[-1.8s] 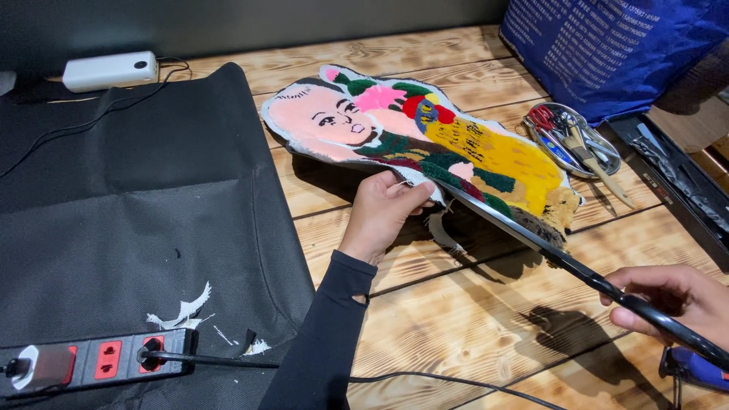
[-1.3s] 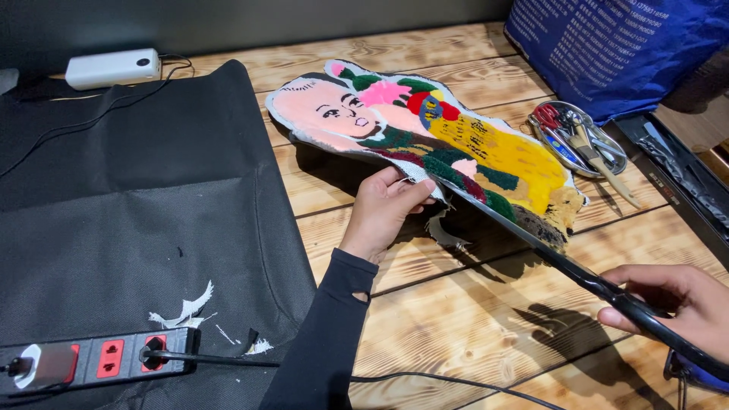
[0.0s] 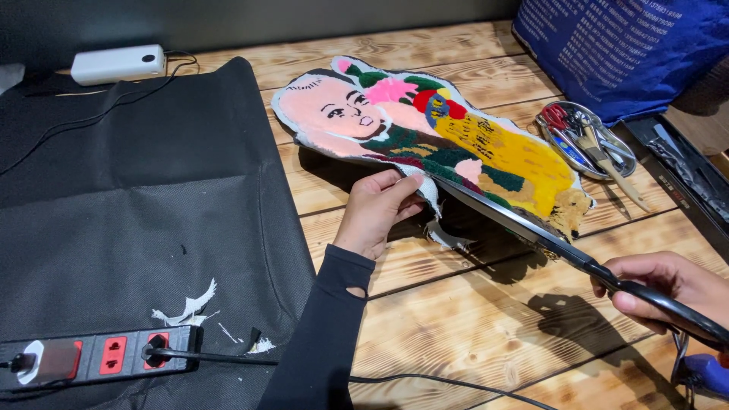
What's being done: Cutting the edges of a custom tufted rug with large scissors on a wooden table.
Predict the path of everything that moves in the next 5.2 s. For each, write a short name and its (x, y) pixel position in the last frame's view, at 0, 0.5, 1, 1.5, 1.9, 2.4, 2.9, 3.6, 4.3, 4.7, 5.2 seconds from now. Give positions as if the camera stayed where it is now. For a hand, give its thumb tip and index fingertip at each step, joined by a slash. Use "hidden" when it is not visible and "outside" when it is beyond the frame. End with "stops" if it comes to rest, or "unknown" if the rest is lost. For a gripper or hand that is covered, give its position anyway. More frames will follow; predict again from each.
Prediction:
colorful tufted rug: (435, 140) (433, 139) (435, 141) (435, 141) (435, 140) (435, 141) (433, 141) (432, 140) (435, 141) (433, 142) (436, 156)
large black-handled scissors: (583, 262) (589, 282) (577, 281) (579, 279) (576, 277) (574, 279) (569, 279) (571, 276) (563, 280) (557, 290) (556, 197)
left hand: (417, 177)/(423, 179) (415, 177)/(424, 177) (417, 177)/(427, 175) (418, 178)/(429, 177) (419, 176)/(428, 177) (420, 179)/(427, 176) (420, 178)/(426, 175) (419, 178)/(426, 174) (411, 179)/(417, 178) (391, 186)/(393, 181) (380, 201)/(383, 197)
right hand: (613, 303)/(605, 290) (613, 323)/(609, 307) (596, 320)/(596, 307) (594, 318)/(597, 304) (588, 314)/(595, 299) (582, 319)/(590, 296) (585, 322)/(590, 298) (582, 316)/(592, 298) (579, 321)/(584, 299) (590, 343)/(580, 314) (577, 243)/(592, 231)

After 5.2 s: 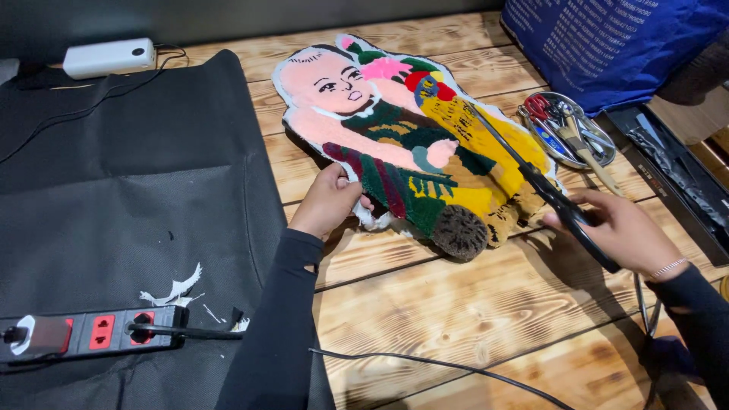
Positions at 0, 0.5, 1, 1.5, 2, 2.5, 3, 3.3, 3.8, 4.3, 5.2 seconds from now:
colorful tufted rug: (416, 139) (424, 148) (436, 163) (455, 147) (420, 165) (426, 165) (421, 149) (415, 142) (410, 141) (405, 137) (401, 134)
large black-handled scissors: (535, 179) (543, 138) (577, 176) (562, 144) (531, 136) (570, 254) (538, 283) (533, 276) (519, 273) (514, 264) (513, 245)
left hand: (361, 184)/(364, 180) (403, 212)/(400, 209) (409, 213)/(393, 207) (449, 192)/(401, 138) (418, 227)/(365, 186) (408, 231)/(357, 183) (408, 197)/(348, 155) (405, 192)/(346, 151) (401, 186)/(342, 154) (400, 183)/(341, 148) (395, 180)/(338, 139)
right hand: (554, 222)/(571, 212) (547, 169)/(566, 162) (604, 225)/(603, 216) (567, 182)/(585, 172) (538, 173)/(553, 167) (615, 304)/(605, 279) (580, 337)/(574, 311) (571, 332)/(563, 309) (543, 318)/(548, 300) (537, 310)/(542, 292) (545, 293)/(549, 263)

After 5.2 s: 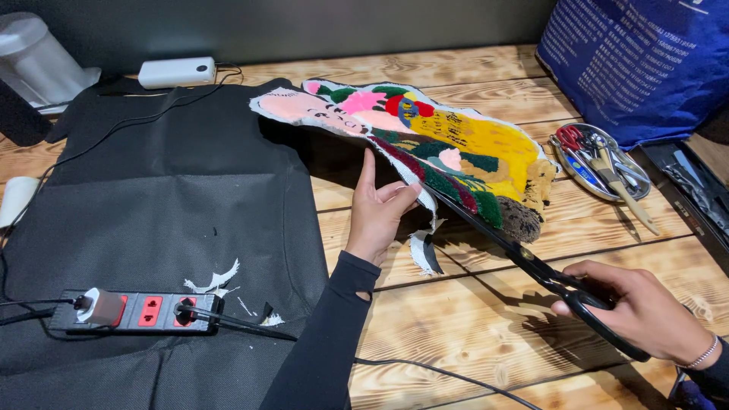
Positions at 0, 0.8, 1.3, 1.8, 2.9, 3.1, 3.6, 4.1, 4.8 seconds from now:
large black-handled scissors: (526, 261) (532, 261) (547, 253) (528, 276) (501, 269) (496, 268) (496, 272) (492, 272) (499, 271)
left hand: (415, 187)/(368, 150) (418, 186)/(370, 145) (417, 188)/(371, 150) (417, 190)/(373, 148) (420, 192)/(380, 141) stops
right hand: (556, 309)/(562, 282) (560, 303)/(560, 278) (572, 299)/(570, 280) (551, 325)/(563, 305) (515, 315)/(525, 302) (509, 317)/(524, 288) (509, 319)/(520, 304) (503, 317)/(517, 306) (516, 322)/(518, 308)

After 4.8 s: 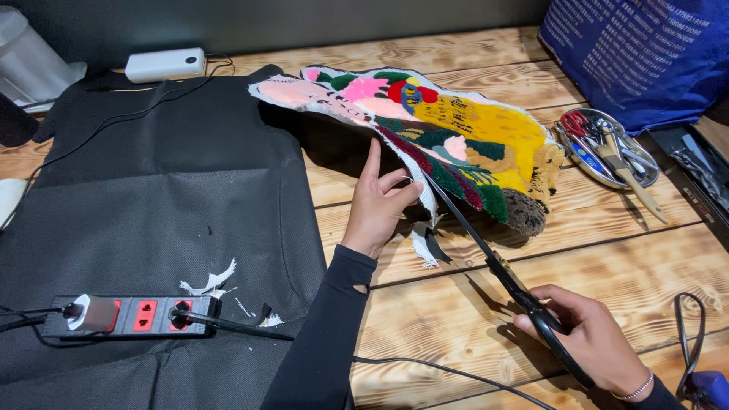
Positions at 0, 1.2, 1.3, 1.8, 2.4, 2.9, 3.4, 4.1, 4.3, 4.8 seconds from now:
right hand: (519, 322)/(521, 307) (515, 323)/(527, 313) (512, 319)/(526, 311) (515, 316)/(525, 305) (520, 312)/(529, 304) (516, 314)/(532, 298) stops

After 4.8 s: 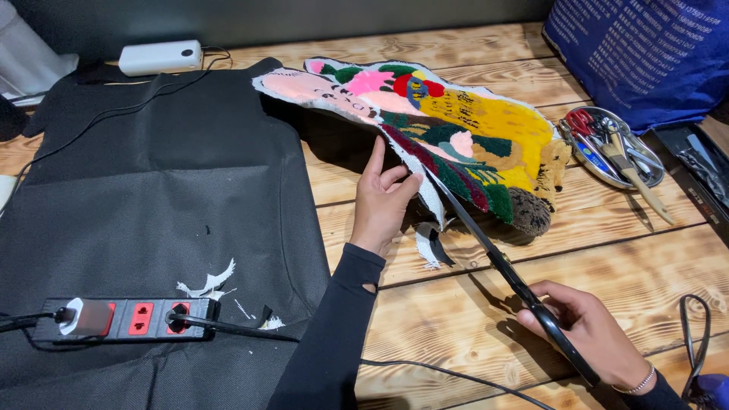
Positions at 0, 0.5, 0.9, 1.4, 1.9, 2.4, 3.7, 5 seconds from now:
large black-handled scissors: (503, 263) (503, 263) (501, 262) (496, 263) (495, 264) (493, 269) (497, 276) (505, 273)
right hand: (515, 316)/(524, 310) (517, 316)/(525, 311) (518, 313)/(528, 305) (510, 314)/(523, 302) (508, 315)/(516, 312) (503, 321)/(519, 313) (500, 314)/(514, 327) (510, 310)/(516, 314)

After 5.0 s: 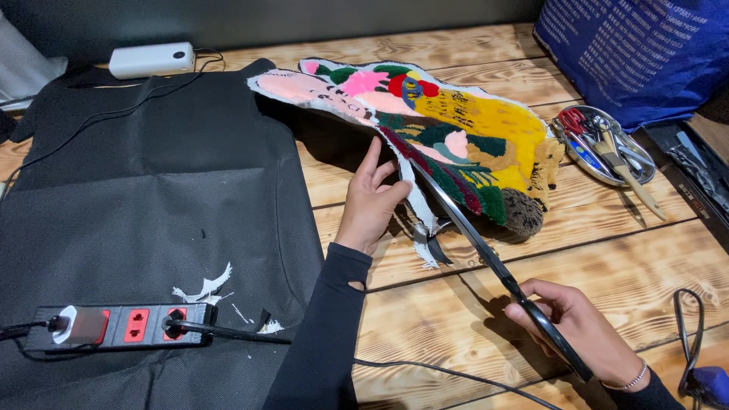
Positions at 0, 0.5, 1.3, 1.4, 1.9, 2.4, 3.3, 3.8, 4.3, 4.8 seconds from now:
large black-handled scissors: (501, 271) (498, 278) (492, 270) (493, 269) (491, 270) (500, 273) (504, 266) (506, 267) (509, 271) (520, 264)
left hand: (408, 184)/(377, 136) (401, 168)/(373, 138) (396, 170)/(368, 142) (396, 171)/(369, 142) (392, 173)/(370, 148) (392, 171)/(371, 147) (395, 171)/(376, 147) (397, 172)/(377, 150) (397, 174)/(377, 151) (388, 191)/(376, 174)
right hand: (506, 308)/(512, 312) (504, 316)/(515, 324) (501, 307)/(510, 317) (499, 304)/(510, 317) (497, 304)/(505, 317) (504, 301)/(513, 319) (512, 295)/(521, 315) (512, 293)/(502, 296) (517, 298)/(507, 301) (559, 315)/(557, 303)

